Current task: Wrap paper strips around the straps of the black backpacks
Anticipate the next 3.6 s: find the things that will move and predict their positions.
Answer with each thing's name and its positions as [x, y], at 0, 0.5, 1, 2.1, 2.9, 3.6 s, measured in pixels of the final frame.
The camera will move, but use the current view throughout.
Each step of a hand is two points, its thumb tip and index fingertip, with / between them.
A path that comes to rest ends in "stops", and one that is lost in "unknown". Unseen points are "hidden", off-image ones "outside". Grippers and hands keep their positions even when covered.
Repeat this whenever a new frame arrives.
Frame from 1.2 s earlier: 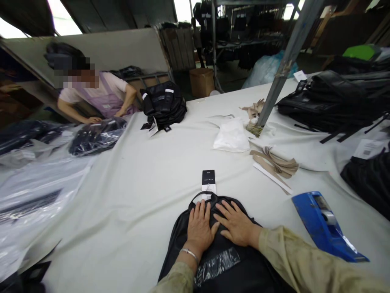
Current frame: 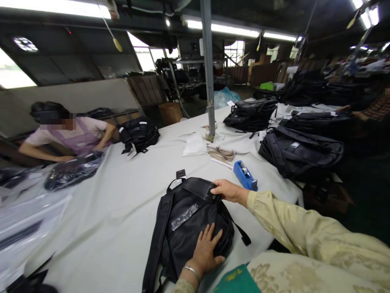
black backpack with hang tag: [192, 228] [204, 226] [210, 215] [204, 214] [209, 217] [209, 214]
left hand: [222, 263]/[220, 231] [205, 187]/[207, 193] [208, 184]/[210, 193] [200, 181]/[204, 187] [182, 167]/[190, 168] [182, 178]/[186, 180]
right hand: [211, 192]/[209, 189] [211, 188]/[213, 195] [219, 198]/[219, 201] [213, 188]/[212, 192] [212, 205]/[215, 203] [207, 206]/[206, 206]

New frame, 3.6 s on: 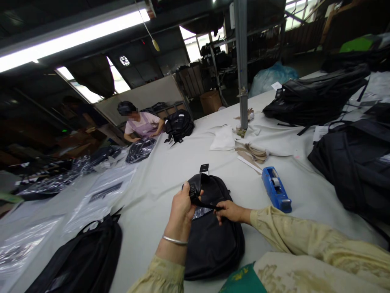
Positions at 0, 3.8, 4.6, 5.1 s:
black backpack with hang tag: [211, 228] hidden [204, 220] [199, 222]
right hand: [214, 215]/[214, 215] [240, 169]/[243, 171] [222, 221]/[224, 222] [220, 217]/[224, 219]

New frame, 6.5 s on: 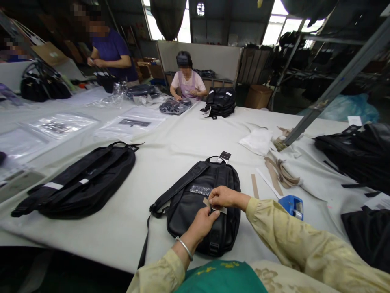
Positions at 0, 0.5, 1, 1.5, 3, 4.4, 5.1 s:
brown and white paper strip: [214, 206] [218, 211] [214, 207] [216, 209] [220, 210] [221, 207] [229, 211]
left hand: [219, 211]/[219, 214] [214, 210]/[216, 214] [215, 210]/[217, 216] [219, 210]/[219, 213] [218, 209]/[218, 215] [219, 204]/[219, 210] [211, 201]/[208, 207]
right hand: [211, 204]/[209, 204] [209, 205]/[205, 206] [217, 213]/[214, 212] [218, 213]/[217, 209] [253, 229]/[251, 233] [229, 204]/[231, 214] [234, 210]/[240, 217]

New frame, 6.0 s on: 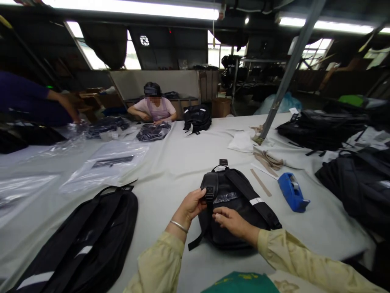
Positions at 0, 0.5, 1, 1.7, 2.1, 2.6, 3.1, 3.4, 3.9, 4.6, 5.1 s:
left hand: [206, 190]/[207, 192] [212, 185]/[212, 186] [210, 184]/[210, 185] [213, 186]/[213, 188] [209, 184]/[210, 187] [208, 185]/[209, 188] [207, 181]/[208, 183] [207, 179]/[207, 181] [208, 169]/[208, 175] [205, 162]/[205, 168] [208, 159]/[208, 165]
right hand: [216, 216]/[214, 215] [209, 211]/[208, 209] [199, 216]/[201, 222] [216, 202]/[216, 209] [214, 201]/[213, 206] [213, 195]/[211, 199] [213, 193]/[211, 196] [210, 195]/[210, 198] [207, 181]/[207, 183] [202, 209]/[203, 208] [202, 196]/[198, 193]

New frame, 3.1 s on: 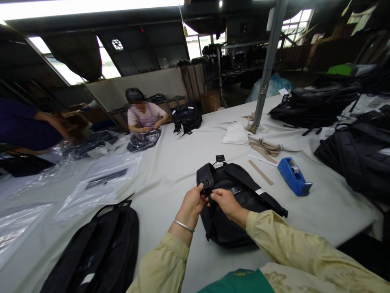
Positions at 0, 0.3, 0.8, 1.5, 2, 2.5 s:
left hand: [203, 185]/[204, 187] [202, 182]/[203, 184] [201, 173]/[202, 178] [196, 166]/[198, 172] [199, 161]/[200, 168] [199, 165]/[199, 172]
right hand: [209, 198]/[208, 200] [208, 200]/[208, 203] [202, 185]/[203, 186] [202, 215]/[204, 213] [198, 202]/[194, 200] [202, 202]/[199, 205]

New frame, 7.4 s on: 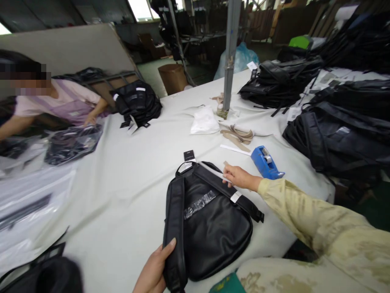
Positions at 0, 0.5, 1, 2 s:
brown and white paper strip: [226, 173] [195, 267] [189, 261] [166, 251]
left hand: [181, 240]/[183, 236] [169, 242]/[171, 245] [168, 243]/[164, 246] [176, 249]/[175, 250]
right hand: [224, 176]/[222, 178] [208, 267]/[209, 269] [189, 260]/[192, 262] [175, 252]/[174, 246]

